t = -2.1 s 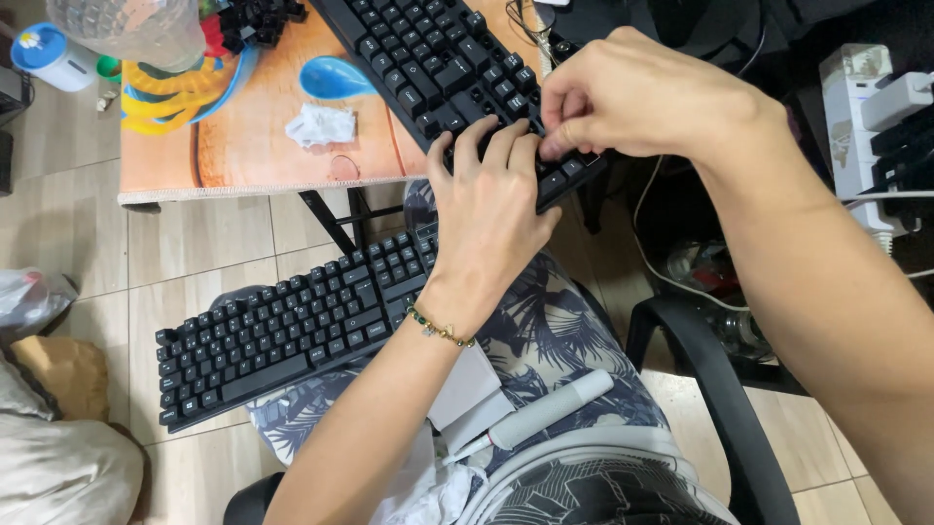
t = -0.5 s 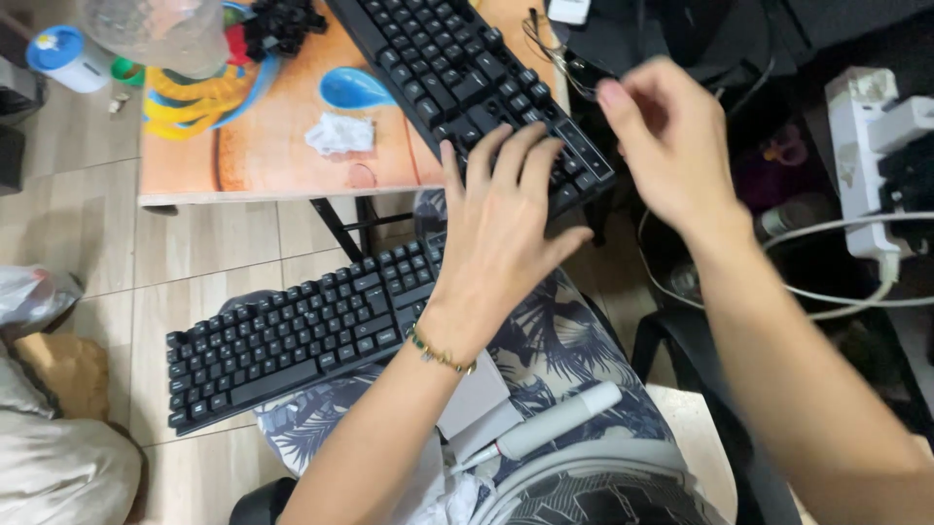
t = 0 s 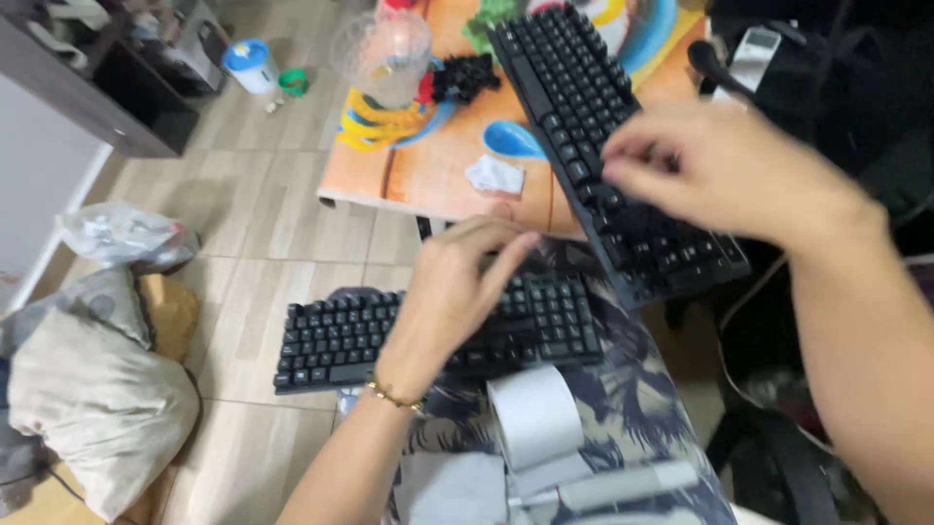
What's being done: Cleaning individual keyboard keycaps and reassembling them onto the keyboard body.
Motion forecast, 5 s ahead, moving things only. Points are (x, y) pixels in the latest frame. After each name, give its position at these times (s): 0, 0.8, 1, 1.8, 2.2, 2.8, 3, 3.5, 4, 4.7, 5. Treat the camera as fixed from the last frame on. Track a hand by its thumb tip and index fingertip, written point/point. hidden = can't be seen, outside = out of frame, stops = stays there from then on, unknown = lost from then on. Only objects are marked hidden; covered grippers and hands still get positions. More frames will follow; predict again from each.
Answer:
black keycap: hidden hidden hidden hidden hidden (503, 352) (495, 447) (496, 474) (502, 467) (506, 475) (509, 482)
white electric toothbrush: (613, 487) (613, 487) (613, 487) (613, 487) (613, 487) (613, 487) (613, 487) (632, 468) (625, 489) (601, 506) (604, 503)
left hand: (523, 246)/(516, 246) (513, 258)/(497, 259) (496, 257)/(483, 248) (413, 235)/(394, 206) (412, 249)/(402, 228) (513, 390)/(501, 367) (499, 456)/(497, 434) (502, 492)/(501, 461) (505, 485)/(499, 457) (511, 483)/(515, 455) (512, 492)/(516, 462)
right hand: (627, 176)/(625, 159) (710, 178)/(687, 168) (656, 108)/(633, 88) (486, 69)/(486, 60) (498, 78)/(489, 60) (532, 332)/(485, 291) (601, 436)/(563, 395) (669, 486)/(640, 438) (642, 496)/(615, 478) (616, 524)/(606, 496) (619, 522)/(611, 495)

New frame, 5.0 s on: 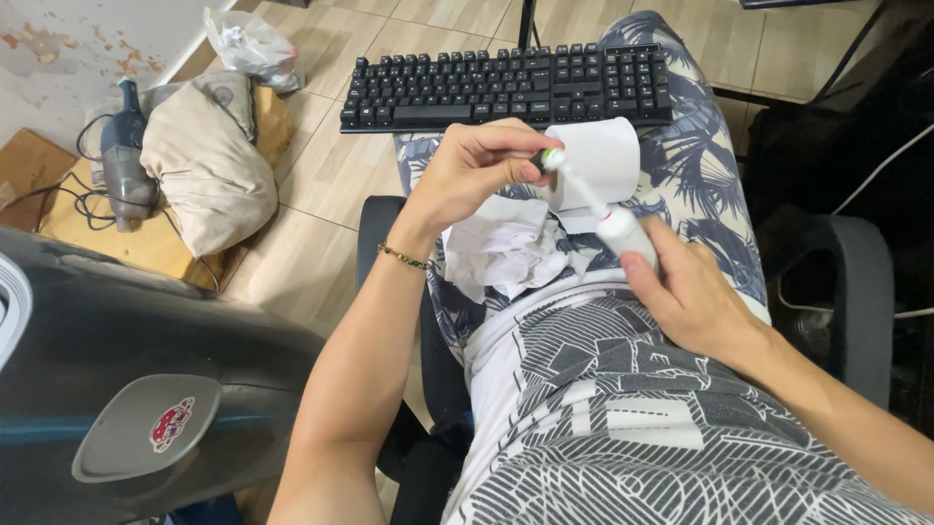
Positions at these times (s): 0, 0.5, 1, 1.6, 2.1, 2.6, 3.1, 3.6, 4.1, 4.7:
white electric toothbrush: (620, 230) (627, 232) (624, 231) (640, 227) (629, 230) (647, 219) (631, 230) stops
left hand: (540, 169)/(552, 143) (550, 177)/(561, 138) (551, 179)/(564, 143) (552, 186)/(555, 133) (547, 187)/(547, 146) (551, 189)/(556, 145) (545, 178)/(547, 140) (544, 183)/(543, 148) (547, 188)/(545, 154) (539, 186)/(530, 121)
right hand: (629, 261)/(627, 255) (635, 259)/(628, 259) (632, 257)/(630, 255) (648, 246)/(639, 271) (634, 261)/(632, 258) (650, 244)/(640, 262) (636, 255)/(630, 263) (636, 260)/(630, 258) (640, 255)/(633, 251) (640, 259)/(636, 239)

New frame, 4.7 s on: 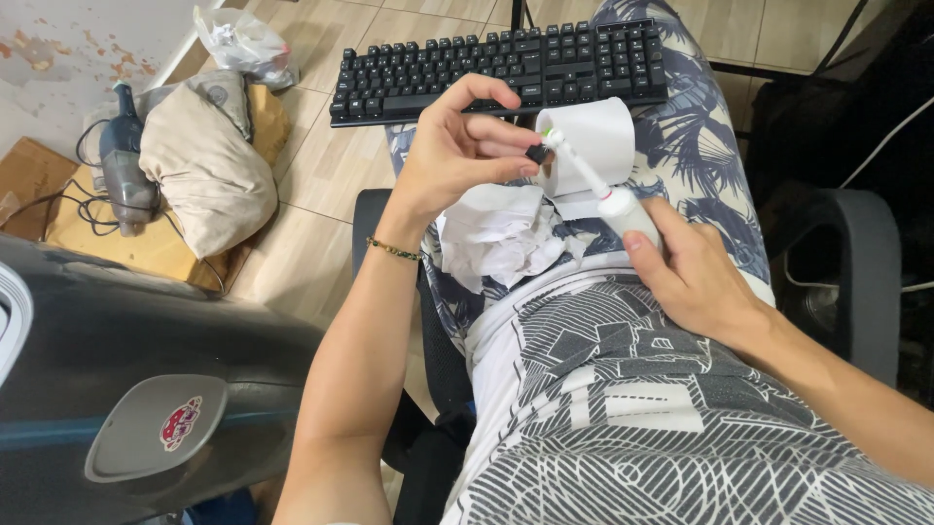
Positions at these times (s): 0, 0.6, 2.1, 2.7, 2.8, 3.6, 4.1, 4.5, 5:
black keycap: (537, 153) (534, 154) (527, 148) (501, 147) (500, 152) (516, 158) (557, 174) (537, 168) (525, 158)
white electric toothbrush: (622, 210) (617, 219) (607, 225) (643, 213) (637, 217) (713, 207) stops
large crumpled white tissue: (498, 235) (498, 235) (498, 235) (498, 235) (498, 235) (498, 235) (497, 237) (497, 211) (514, 219)
left hand: (524, 173)/(512, 107) (527, 172)/(517, 115) (519, 158)/(531, 131) (499, 163)/(502, 133) (499, 170)/(499, 140) (512, 184)/(508, 149) (519, 233)/(505, 205) (516, 194)/(515, 148) (514, 189)/(530, 136)
right hand: (631, 243)/(627, 223) (629, 244)/(626, 233) (626, 248)/(624, 231) (675, 237)/(667, 200) (667, 236)/(665, 200) (540, 172)/(538, 153) (557, 182)/(568, 166) (544, 171)/(545, 167) (548, 151)/(544, 156)

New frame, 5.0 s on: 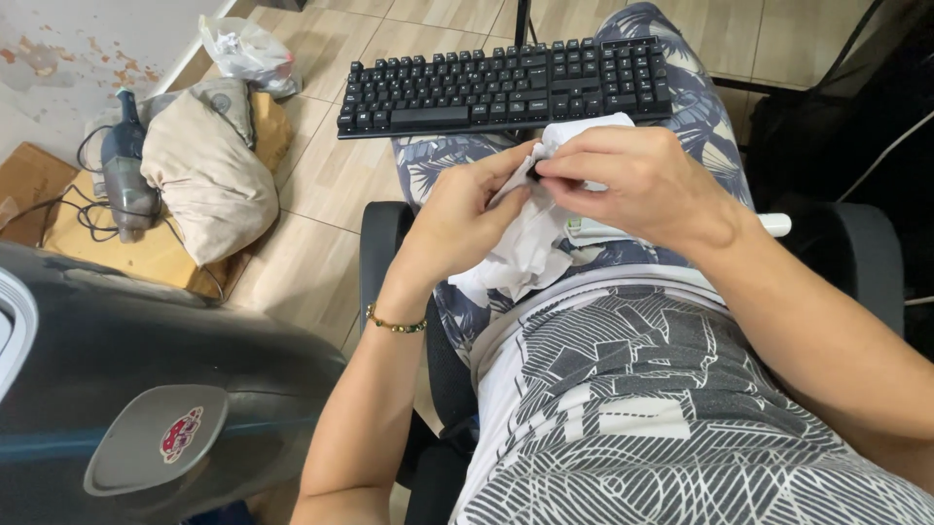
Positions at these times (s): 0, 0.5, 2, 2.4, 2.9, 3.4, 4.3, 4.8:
black keycap: (534, 172) (536, 164) (556, 161) (551, 167) (563, 147) (549, 170) (554, 171) (559, 186)
large crumpled white tissue: (522, 233) (525, 225) (523, 219) stops
left hand: (522, 202)/(539, 150) (524, 190)/(535, 130) (516, 196)/(523, 125) (520, 170)/(524, 150) (517, 169)/(517, 147) (521, 170)/(521, 146) (524, 175)/(514, 137) (529, 177)/(520, 136)
right hand: (558, 166)/(554, 171) (552, 171)/(550, 164) (559, 180)/(562, 147) (556, 185)/(556, 159) (566, 164)/(573, 144) (560, 182)/(558, 169) (553, 188)/(555, 164) (557, 198)/(559, 178)

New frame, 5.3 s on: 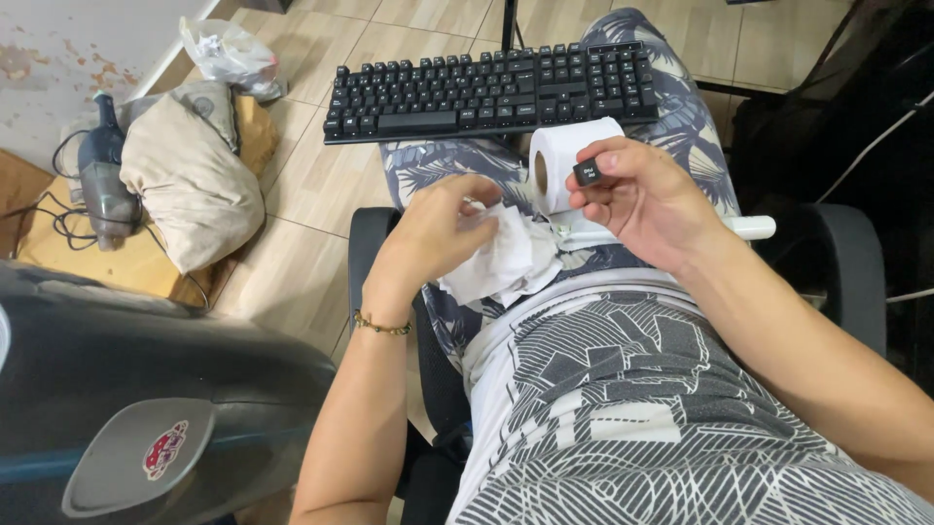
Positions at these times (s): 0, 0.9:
black keycap: (587, 172) (620, 154)
left hand: (493, 222)/(499, 187) (609, 162)/(616, 143)
right hand: (610, 158)/(587, 153) (626, 165)/(623, 140)

